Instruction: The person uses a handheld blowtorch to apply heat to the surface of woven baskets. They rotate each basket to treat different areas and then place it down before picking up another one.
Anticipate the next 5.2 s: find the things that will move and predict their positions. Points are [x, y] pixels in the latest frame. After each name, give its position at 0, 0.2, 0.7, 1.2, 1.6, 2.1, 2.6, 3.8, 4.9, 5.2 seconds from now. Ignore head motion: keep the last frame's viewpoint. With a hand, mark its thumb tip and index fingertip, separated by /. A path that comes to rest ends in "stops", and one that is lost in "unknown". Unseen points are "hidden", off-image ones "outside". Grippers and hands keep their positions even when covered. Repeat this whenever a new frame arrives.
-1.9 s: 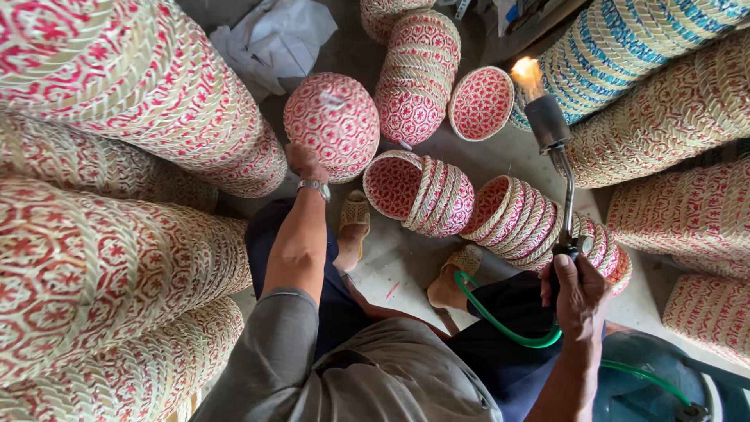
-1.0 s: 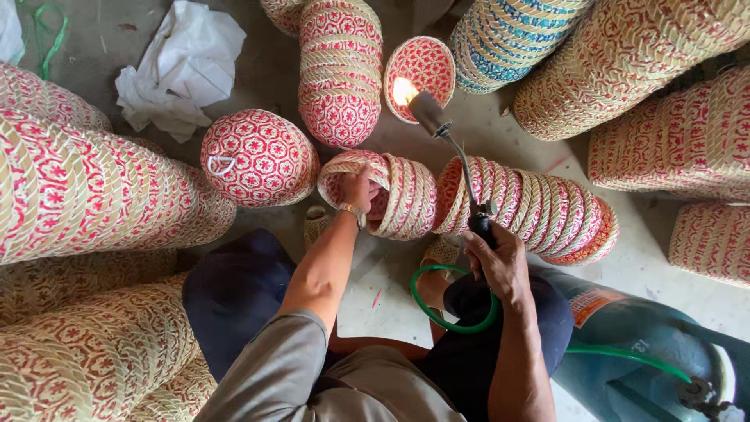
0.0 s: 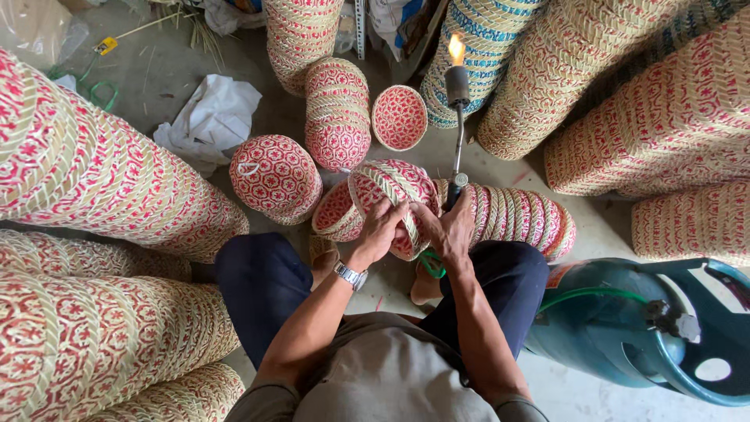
handheld gas blowtorch: [458, 138] [457, 150] [453, 175] [420, 190] [416, 195] [410, 210] [421, 193] [418, 177] [417, 164] [411, 168]
red patterned woven dome basket: [384, 202] [386, 225] [305, 239] [249, 219] [248, 180] [245, 161] [227, 181] [264, 220] [257, 235] [192, 190]
red patterned woven dome basket: [418, 197] [422, 210] [401, 224] stops
left hand: [406, 202]/[408, 208] [407, 214]/[407, 221] [303, 175]/[306, 179] [200, 156]/[217, 156] [188, 158]/[210, 141] [200, 160]/[222, 139] [175, 151]/[197, 139] [252, 170]/[263, 171] [273, 181]/[280, 169] [291, 188]/[294, 180]
right hand: [414, 208]/[455, 192] [427, 207]/[463, 202] [467, 234]/[474, 250] [463, 253]/[474, 265] [455, 257]/[468, 268] [442, 264]/[452, 266] [462, 246]/[472, 261] [462, 235]/[474, 229] [477, 222]/[481, 225] [465, 224]/[474, 218]

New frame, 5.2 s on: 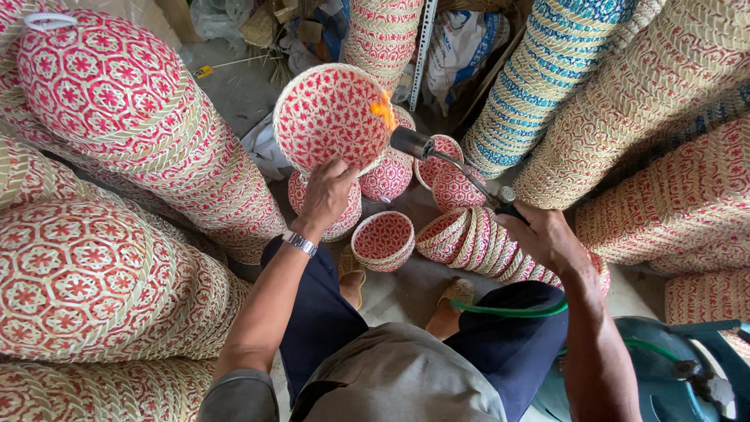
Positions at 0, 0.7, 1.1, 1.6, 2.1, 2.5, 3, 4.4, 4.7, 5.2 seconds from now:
handheld gas blowtorch: [459, 168] [425, 138] [471, 136] [457, 147] [416, 194] [400, 207] [385, 201] [428, 179] [455, 199] [422, 177]
red patterned woven dome basket: [333, 120] [377, 150] [398, 178] [419, 230] [389, 172] [361, 150] [356, 143] [378, 154] [364, 144] [387, 173]
left hand: [351, 176]/[355, 170] [377, 212]/[387, 202] [423, 242]/[428, 221] [378, 203]/[370, 208] [353, 204]/[352, 189] [340, 197]/[327, 177] [341, 193]/[325, 179] [352, 197]/[345, 184] [331, 173]/[326, 169] [340, 164]/[344, 177]
right hand: [499, 218]/[507, 217] [459, 188]/[468, 188] [449, 197]/[460, 207] [466, 208]/[482, 211] [438, 240]/[448, 238] [434, 246]/[443, 243] [415, 237]/[424, 228] [447, 226]/[454, 229] [475, 257]/[479, 268] [454, 229]/[459, 239]

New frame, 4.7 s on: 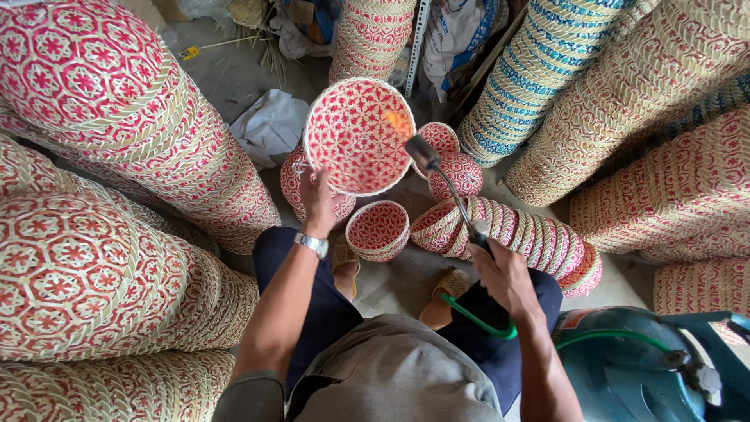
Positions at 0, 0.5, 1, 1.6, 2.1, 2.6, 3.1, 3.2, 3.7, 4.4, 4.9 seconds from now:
handheld gas blowtorch: [452, 191] [419, 169] [482, 154] [468, 149] [426, 211] [489, 160] [487, 151] [486, 149] [475, 147] [462, 160] [443, 162]
red patterned woven dome basket: [359, 136] [383, 167] [400, 189] [390, 189] [311, 147] [298, 128] [309, 153] [311, 152] [305, 131] [324, 204] [324, 204]
red patterned woven dome basket: [377, 227] [377, 227] [377, 227] [377, 227] [377, 227] [377, 227] [377, 227] [377, 227] [377, 227] [373, 200] [393, 159]
red patterned woven dome basket: [379, 254] [379, 254] [379, 254] [379, 254] [379, 254] [379, 254] [379, 254] [379, 254] [379, 254] [382, 241] [415, 194]
left hand: [324, 166]/[320, 162] [334, 157]/[339, 170] [353, 199]/[359, 205] [372, 219]/[376, 213] [277, 170]/[286, 163] [272, 162]/[283, 153] [286, 184]/[291, 191] [287, 183]/[288, 195] [336, 167]/[299, 140] [392, 255]/[387, 248] [408, 206]/[410, 211]
right hand: [472, 250]/[477, 261] [452, 222]/[457, 232] [465, 210]/[474, 217] [482, 203]/[476, 216] [466, 252]/[474, 270] [502, 214]/[493, 233] [499, 205]/[493, 224] [497, 204]/[492, 222] [488, 197]/[482, 210] [468, 203]/[468, 211] [429, 206]/[451, 210]

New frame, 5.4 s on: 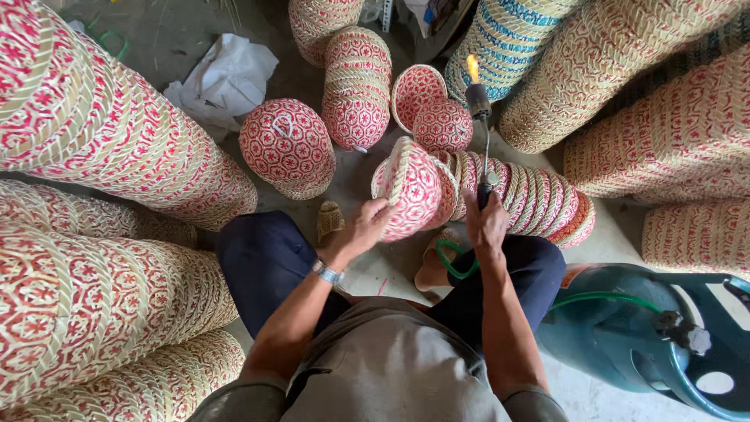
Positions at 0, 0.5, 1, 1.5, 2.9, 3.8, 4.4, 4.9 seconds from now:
handheld gas blowtorch: [485, 147] [461, 170] [450, 178] [443, 186] [450, 173] [432, 174] [435, 195] [471, 175]
red patterned woven dome basket: [407, 190] [326, 126] [305, 100] [296, 74] [320, 111] [325, 101] [314, 84] [314, 83]
left hand: [390, 204]/[389, 202] [264, 119]/[268, 143] [202, 112]/[227, 100] [212, 117]/[237, 94] [259, 112]/[267, 138] [279, 129]/[295, 113] [251, 124]/[273, 107] [226, 120]/[243, 105]
right hand: [465, 191]/[478, 203] [501, 234]/[510, 244] [494, 243]/[505, 254] [477, 252]/[486, 265] [498, 234]/[506, 236] [471, 237]/[492, 228] [480, 251]/[488, 247] [510, 236]/[519, 256]

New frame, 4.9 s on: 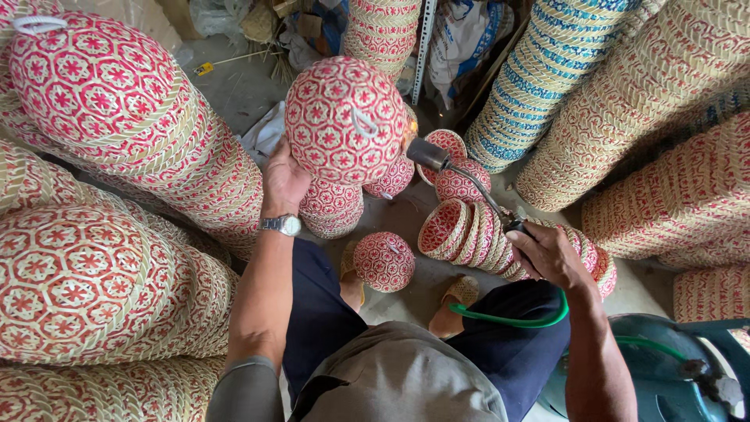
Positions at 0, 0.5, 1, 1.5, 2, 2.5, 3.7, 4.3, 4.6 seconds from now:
handheld gas blowtorch: [475, 184] [473, 186] [456, 173] [480, 174] [472, 178] [474, 148] [450, 194] [467, 155] [446, 124]
red patterned woven dome basket: [347, 120] [346, 127] [362, 146] [357, 130] [351, 131] [369, 134] [338, 111] [322, 110] [364, 132]
left hand: [280, 136]/[294, 126] [290, 127]/[300, 120] [324, 137]/[334, 135] [311, 142]/[323, 138] [305, 139]/[313, 130] [330, 138]/[340, 136] [305, 131]/[312, 120] [342, 177]/[351, 164] [369, 201]/[376, 188]
right hand: [509, 235]/[518, 254] [510, 235]/[515, 235] [509, 220]/[513, 220] [511, 218]/[516, 233] [503, 226]/[509, 229] [512, 204]/[516, 208] [486, 242]/[497, 251] [504, 210]/[510, 204] [479, 181]/[487, 185]

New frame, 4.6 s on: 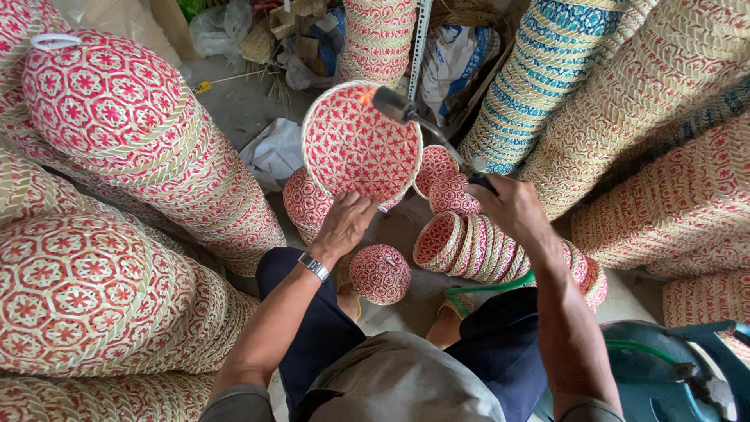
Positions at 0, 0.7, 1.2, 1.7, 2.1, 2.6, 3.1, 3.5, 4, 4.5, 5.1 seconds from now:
handheld gas blowtorch: [441, 138] [457, 143] [454, 163] [419, 201] [404, 188] [413, 185] [425, 205] [418, 189] [452, 198] [432, 173] [463, 186]
red patterned woven dome basket: [362, 145] [420, 223] [405, 210] [378, 164] [369, 152] [362, 147] [336, 135] [373, 151] [357, 139] [388, 171] [368, 175]
left hand: [367, 212]/[374, 199] [401, 207]/[382, 174] [357, 211]/[361, 208] [351, 204]/[338, 185] [352, 199]/[340, 184] [352, 201]/[332, 184] [336, 190]/[315, 176] [357, 198]/[341, 186] [323, 171]/[313, 164] [347, 180]/[349, 181] [324, 165]/[323, 176]
right hand: [473, 192]/[481, 196] [468, 206]/[481, 205] [475, 221]/[480, 222] [441, 242]/[452, 242] [428, 231]/[436, 220] [433, 231]/[442, 221] [448, 254]/[456, 248] [439, 236]/[450, 237] [474, 253]/[482, 268] [456, 225]/[462, 227] [488, 236]/[492, 257]

